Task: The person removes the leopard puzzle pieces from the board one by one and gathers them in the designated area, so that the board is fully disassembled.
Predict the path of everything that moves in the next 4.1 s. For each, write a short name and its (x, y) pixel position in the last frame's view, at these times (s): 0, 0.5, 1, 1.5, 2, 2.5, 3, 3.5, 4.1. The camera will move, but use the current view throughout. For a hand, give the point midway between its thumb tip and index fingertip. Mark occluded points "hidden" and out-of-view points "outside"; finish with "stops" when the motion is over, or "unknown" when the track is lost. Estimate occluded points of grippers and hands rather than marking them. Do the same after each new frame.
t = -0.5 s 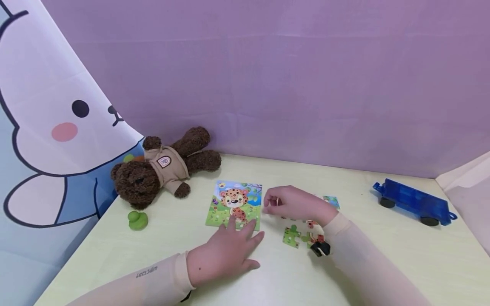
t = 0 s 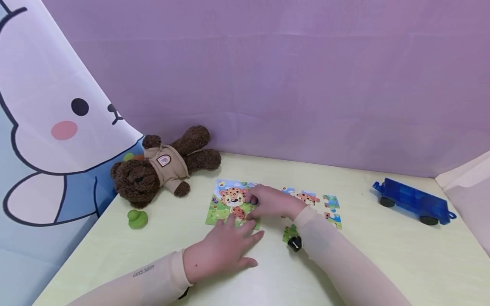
green corner puzzle piece: (252, 219) (251, 220) (251, 219) (250, 217) (247, 211) (266, 200) (316, 209) (339, 225) (339, 244)
right hand: (245, 213) (247, 216) (247, 215) (246, 215) (244, 207) (265, 196) (314, 205) (338, 220) (335, 239)

